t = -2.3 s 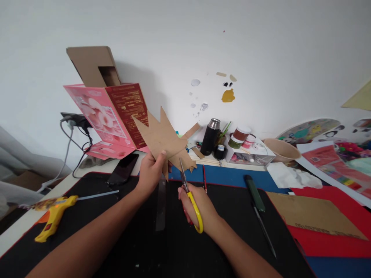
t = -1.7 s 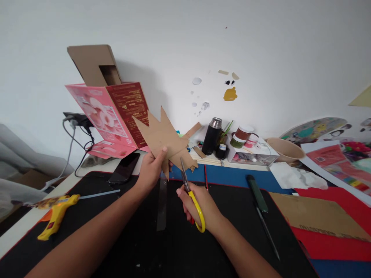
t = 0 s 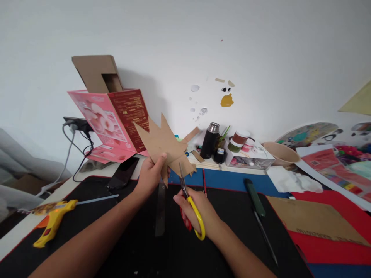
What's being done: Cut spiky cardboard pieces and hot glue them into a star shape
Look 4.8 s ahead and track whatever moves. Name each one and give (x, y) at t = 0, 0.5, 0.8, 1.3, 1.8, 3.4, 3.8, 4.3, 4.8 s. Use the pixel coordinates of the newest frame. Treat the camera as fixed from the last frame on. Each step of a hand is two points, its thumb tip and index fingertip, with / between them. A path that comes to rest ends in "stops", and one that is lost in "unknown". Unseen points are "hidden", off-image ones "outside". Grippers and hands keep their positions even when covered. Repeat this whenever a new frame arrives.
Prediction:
right hand: (172, 195)/(177, 204) (176, 192)/(178, 202) (176, 192)/(178, 203) (176, 193)/(177, 204) (173, 195)/(177, 202) (178, 191)/(181, 202) (177, 191)/(180, 201) (176, 193)/(179, 202) (168, 208)/(175, 197)

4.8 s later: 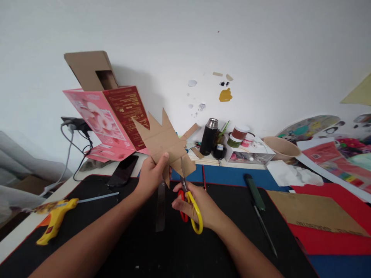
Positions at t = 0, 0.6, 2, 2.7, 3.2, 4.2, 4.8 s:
left hand: (170, 153)/(168, 166) (172, 155)/(170, 167) (172, 155)/(171, 167) (172, 155)/(170, 167) (172, 154)/(170, 167) (176, 157)/(173, 171) (175, 158)/(173, 171)
right hand: (167, 205)/(174, 193) (173, 191)/(178, 196) (178, 189)/(180, 199) (176, 188)/(179, 197) (172, 192)/(178, 198) (175, 187)/(179, 196) (178, 187)/(181, 198)

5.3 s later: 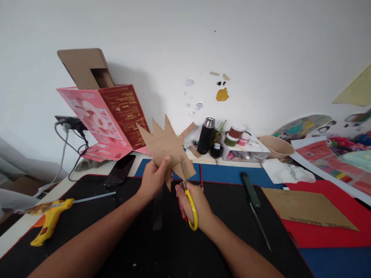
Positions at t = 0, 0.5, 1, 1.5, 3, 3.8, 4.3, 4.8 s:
spiky cardboard piece: (166, 148) (166, 147) (166, 147) (150, 138) (179, 153) (150, 123) (164, 134) (167, 136)
scissors with yellow and red handles: (186, 194) (186, 194) (186, 193) (181, 197) (199, 180) (182, 197) stops
left hand: (172, 156)/(170, 169) (172, 157)/(170, 170) (172, 156)/(170, 170) (152, 145)/(154, 155) (174, 156)/(169, 168) (140, 130)/(140, 142) (153, 139)/(154, 142) (156, 141)/(158, 142)
right hand: (174, 185)/(178, 196) (173, 185)/(177, 196) (174, 186)/(176, 196) (168, 193)/(169, 199) (187, 170)/(190, 177) (168, 202)/(166, 188) (165, 196)/(166, 191) (165, 196)/(166, 191)

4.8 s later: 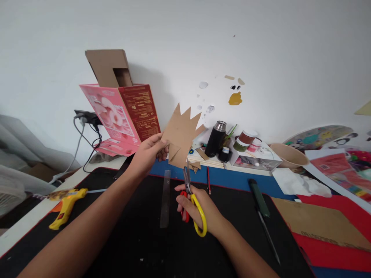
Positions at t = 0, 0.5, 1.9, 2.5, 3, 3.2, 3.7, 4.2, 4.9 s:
left hand: (170, 140)/(170, 141) (171, 141)/(173, 138) (171, 141)/(174, 132) (171, 141)/(173, 133) (172, 142)/(174, 133) (172, 142)/(174, 134) (172, 142)/(173, 135) (172, 143)/(173, 138) (174, 143)/(166, 155)
right hand: (174, 195)/(174, 190) (172, 198)/(173, 192) (172, 198)/(173, 192) (172, 198)/(173, 192) (172, 198)/(173, 192) (172, 197)/(173, 192) (173, 196)/(176, 198) (176, 193)/(180, 201) (175, 195)/(179, 202)

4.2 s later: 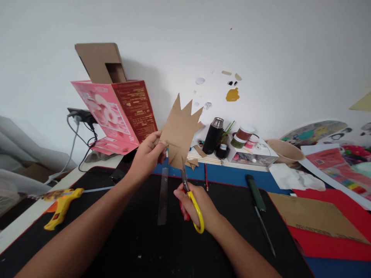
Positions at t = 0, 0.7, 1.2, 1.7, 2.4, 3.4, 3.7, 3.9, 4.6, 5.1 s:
left hand: (168, 140)/(169, 135) (170, 141)/(162, 153) stops
right hand: (173, 191)/(178, 198) (172, 192)/(176, 200) (174, 191)/(177, 200) (174, 191)/(177, 200) (175, 190)/(177, 198) (166, 208)/(173, 191) (169, 199)/(175, 192) (171, 195)/(177, 198) (176, 188)/(178, 196) (177, 190)/(177, 196)

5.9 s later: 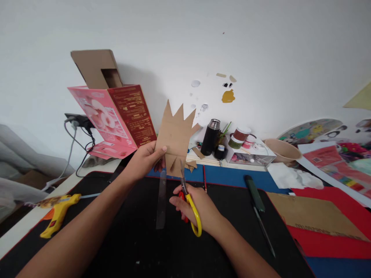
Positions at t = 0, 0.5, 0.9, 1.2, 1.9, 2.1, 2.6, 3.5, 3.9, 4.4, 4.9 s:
right hand: (168, 199)/(173, 195) (168, 201)/(174, 199) (170, 196)/(176, 202) (171, 194)/(176, 202) (174, 191)/(176, 200) (175, 191)/(176, 200) (173, 192)/(175, 199) (169, 197)/(174, 198) (171, 195)/(176, 201) (173, 191)/(177, 201) (175, 191)/(176, 199)

